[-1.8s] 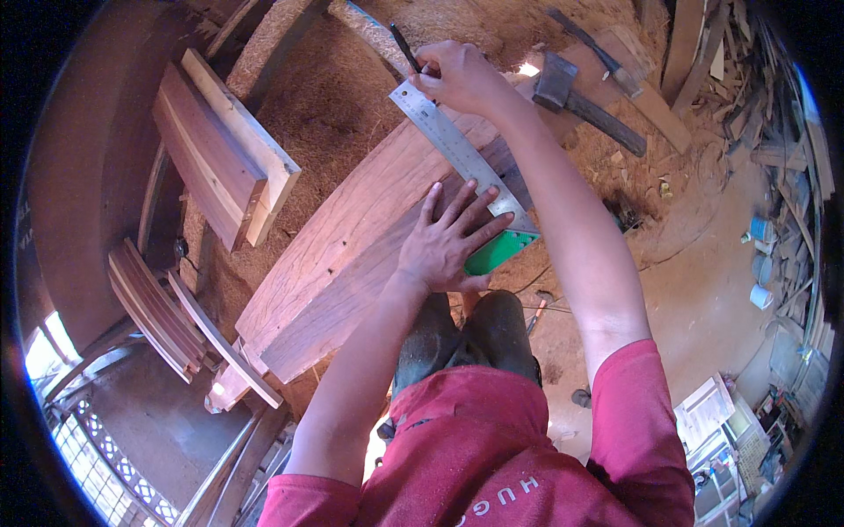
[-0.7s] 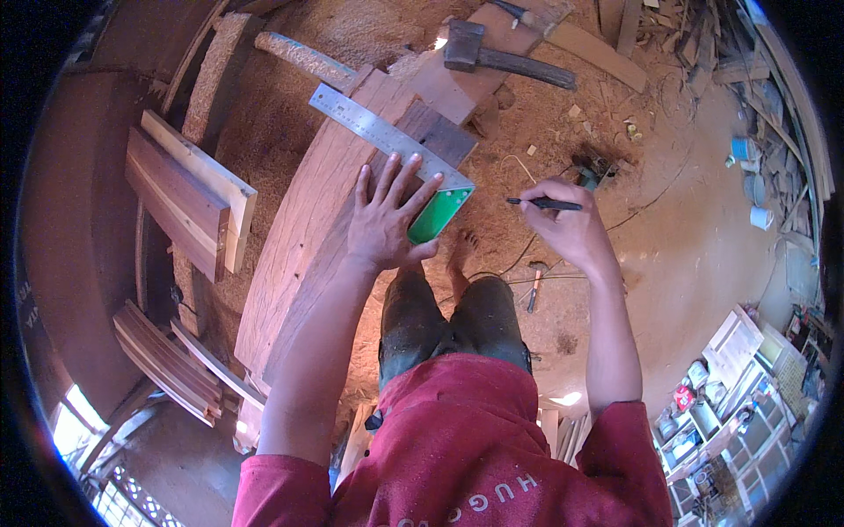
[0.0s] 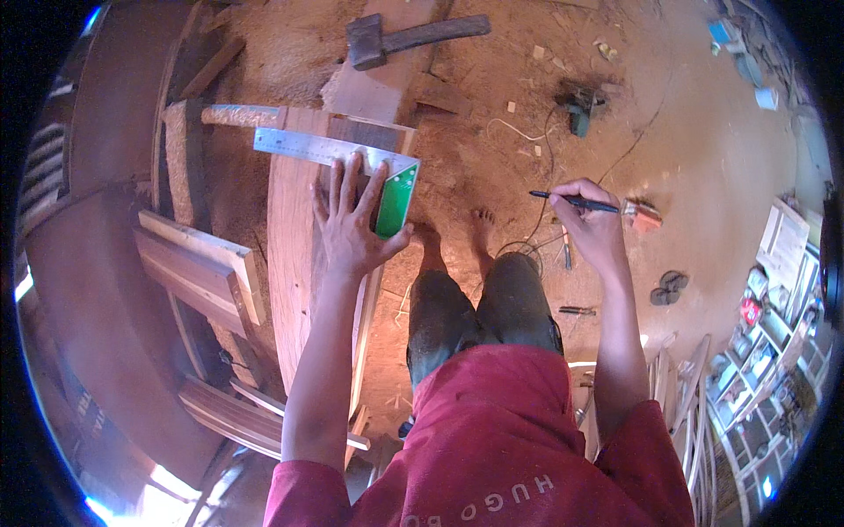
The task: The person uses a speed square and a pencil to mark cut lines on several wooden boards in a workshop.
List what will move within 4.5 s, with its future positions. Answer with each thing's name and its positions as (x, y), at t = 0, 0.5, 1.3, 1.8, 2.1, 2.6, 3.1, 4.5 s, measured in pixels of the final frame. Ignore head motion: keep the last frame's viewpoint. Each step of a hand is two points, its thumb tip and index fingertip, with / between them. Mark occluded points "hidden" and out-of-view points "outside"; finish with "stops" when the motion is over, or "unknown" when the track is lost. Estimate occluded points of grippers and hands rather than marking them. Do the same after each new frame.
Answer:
black pen: (575, 200) (570, 192) (564, 185) (560, 183) (554, 170) (334, 83) (287, 102) (448, 133)
left hand: (409, 227)/(386, 164) (408, 220)/(385, 157) (407, 223)/(386, 160) (407, 221)/(383, 160) (406, 223)/(385, 159) (415, 227)/(391, 160) (422, 226)/(396, 159) (427, 228)/(399, 156)
right hand: (555, 199)/(556, 197) (550, 188)/(550, 185) (544, 184)/(544, 180) (540, 183)/(539, 178) (531, 168)/(530, 163) (312, 101)/(316, 91) (278, 120)/(280, 114) (430, 141)/(426, 132)

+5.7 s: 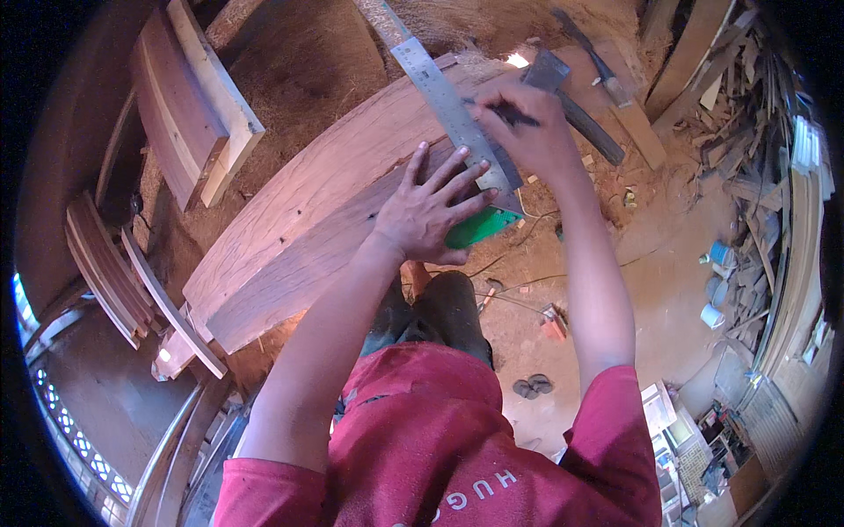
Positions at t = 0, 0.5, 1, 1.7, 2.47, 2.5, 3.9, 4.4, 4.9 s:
metal try square with green handle: (467, 134) (468, 138) (465, 134) (465, 139) (335, 385) (337, 404) (292, 384) (242, 301) (243, 308)
black pen: (505, 112) (555, 200) (457, 26) (517, 143) (638, 217) (634, 213) (312, 179) (318, 158) (184, 270)
left hand: (465, 255)/(496, 195) (455, 256)/(494, 190) (466, 260)/(495, 196) (466, 262)/(494, 201) (356, 380)/(341, 384) (350, 388)/(339, 391) (324, 408)/(333, 402) (262, 323)/(276, 324) (261, 321)/(275, 327)
right hand: (479, 111)/(483, 100) (538, 201)/(541, 199) (444, 50)/(455, 46) (498, 133)/(499, 123) (630, 210)/(620, 221) (626, 205)/(615, 215) (302, 197)/(320, 200) (308, 165)/(326, 171) (188, 278)/(202, 272)

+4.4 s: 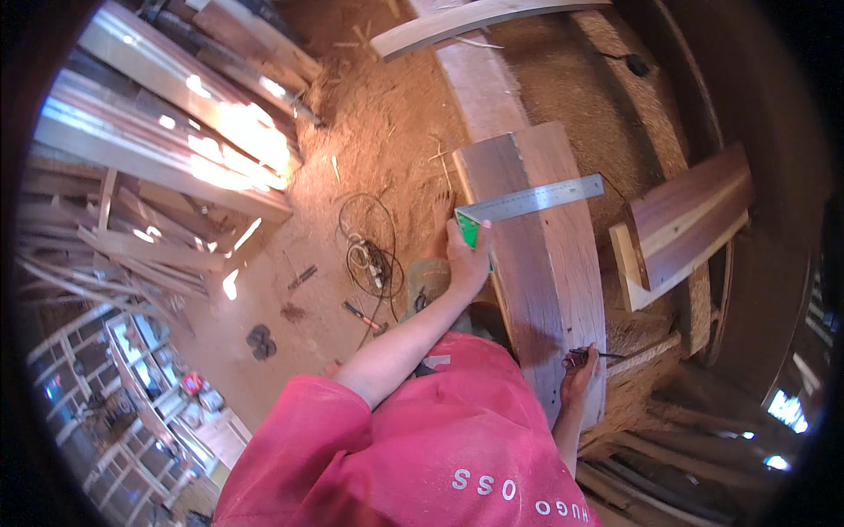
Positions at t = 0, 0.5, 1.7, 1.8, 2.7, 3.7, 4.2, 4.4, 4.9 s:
metal try square with green handle: (517, 204) (518, 219) (512, 206) (512, 205) (490, 215) (514, 206) (494, 214) (521, 203) (515, 207)
black pen: (596, 354) (618, 246) (609, 226) (607, 225) (522, 181) (617, 165) (498, 194) (458, 206) (601, 164)
left hand: (486, 224)/(469, 224) (498, 240)/(476, 237) (494, 228)/(474, 228) stops
right hand: (595, 344)/(584, 347) (607, 236)/(596, 242) (594, 215)/(584, 217) (592, 215)/(583, 217) (493, 187)/(495, 191) (595, 159)/(595, 165) (504, 195)/(503, 187) (463, 209)/(463, 201) (573, 165)/(573, 169)

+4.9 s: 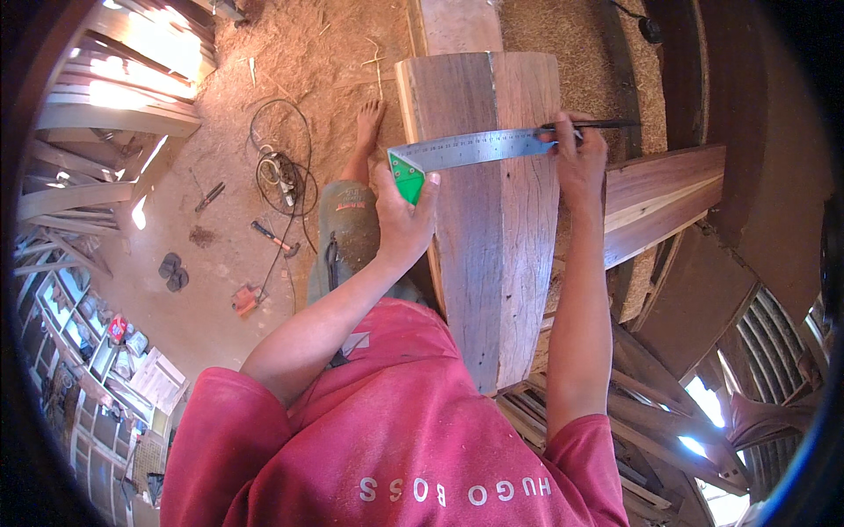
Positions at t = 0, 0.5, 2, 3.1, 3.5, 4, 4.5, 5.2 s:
metal try square with green handle: (468, 149) (467, 149) (470, 154) (462, 125) (425, 130) (425, 130) (467, 125) (477, 122)
black pen: (591, 124) (509, 129) (632, 154) (588, 127) (483, 92) (485, 95) (616, 112) (398, 111)
left hand: (433, 176)/(407, 163) (431, 176)/(404, 163) (434, 180)/(409, 171) (430, 153)/(407, 142) (431, 152)/(404, 143) (431, 153)/(403, 140) (430, 153)/(406, 144) (434, 153)/(404, 133)
right hand: (555, 115)/(551, 117) (505, 125)/(506, 111) (604, 130)/(596, 127) (551, 108)/(545, 107) (439, 97)/(441, 100) (442, 101)/(448, 104) (583, 101)/(584, 104) (394, 120)/(401, 112)

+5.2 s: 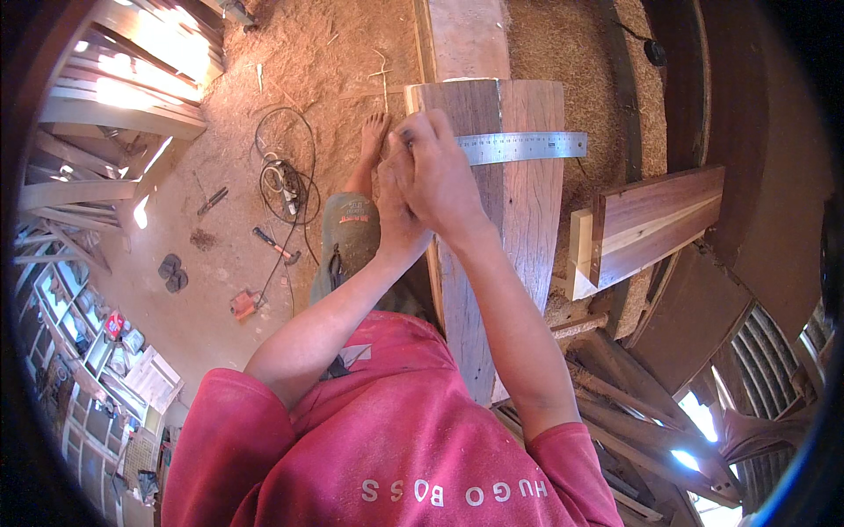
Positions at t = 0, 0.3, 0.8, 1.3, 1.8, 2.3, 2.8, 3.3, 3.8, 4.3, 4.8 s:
metal try square with green handle: (483, 148) (467, 151) (471, 151) (482, 146) (317, 107) (386, 28) (373, 28) outside (578, 8) (557, 7) (516, 49)
black pen: (406, 136) (543, 120) (559, 135) (380, 163) (516, 403) (449, 398) (454, 399) (481, 437) (524, 406) (515, 372) (508, 385)
wide two-tone reddish wooden board: (508, 227) (508, 227) (508, 227) (508, 227) (508, 227) (487, 284) (477, 297) (477, 339) (528, 293) (481, 263) (483, 279)
left hand: (440, 177)/(410, 156) (436, 177)/(411, 164) (436, 177)/(412, 164) (425, 167)/(402, 152) (339, 85)/(333, 90) (417, 55)/(400, 31) (403, 45)/(395, 36) outside (592, 49)/(581, 12) (549, 53)/(543, 9) (523, 69)/(515, 31)
right hand: (402, 145)/(409, 137) (505, 120)/(506, 126) (546, 128)/(554, 123) (373, 168)/(380, 155) (519, 396)/(518, 396) (466, 394)/(465, 391) (469, 397)/(462, 393) (495, 435)/(484, 430) (544, 400)/(537, 401) (528, 362)/(516, 373) (520, 359)/(515, 347)

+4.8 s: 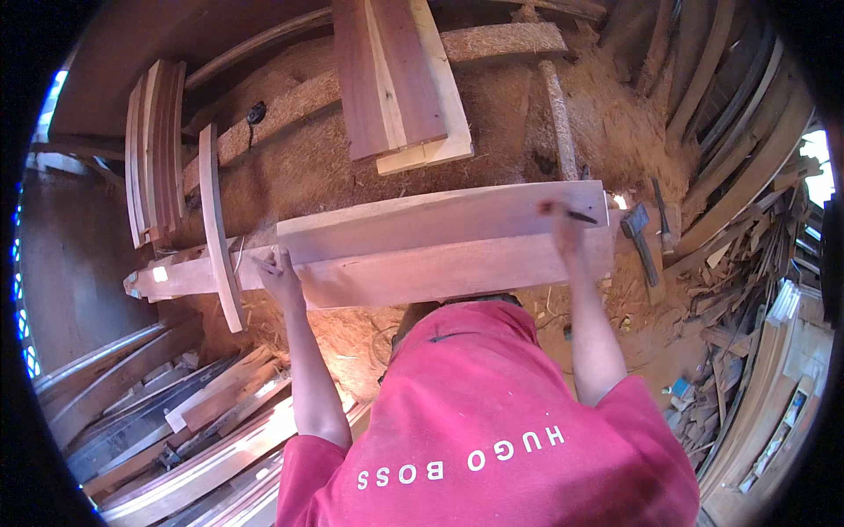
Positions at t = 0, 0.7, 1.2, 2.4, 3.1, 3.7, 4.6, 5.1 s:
metal try square with green handle: (264, 263) (300, 367) (487, 332) (552, 204) (562, 200) (562, 198) (561, 206) (560, 216)
black pen: (571, 213) (492, 248) (638, 287) (602, 219) (594, 211) (590, 214) (591, 242) (596, 310)
left hand: (272, 260)/(256, 262) (314, 352)/(307, 355) (449, 338)/(452, 319) (539, 196)/(528, 170) (549, 195)/(538, 173) (551, 194)/(540, 172) (548, 190)/(539, 168) (548, 186)/(538, 166)
right hand: (534, 203)/(526, 205) (475, 255)/(476, 252) (638, 258)/(637, 243) (594, 211)/(593, 204) (580, 205)/(585, 199) (574, 206)/(579, 201) (576, 231)/(581, 225) (582, 294)/(587, 289)

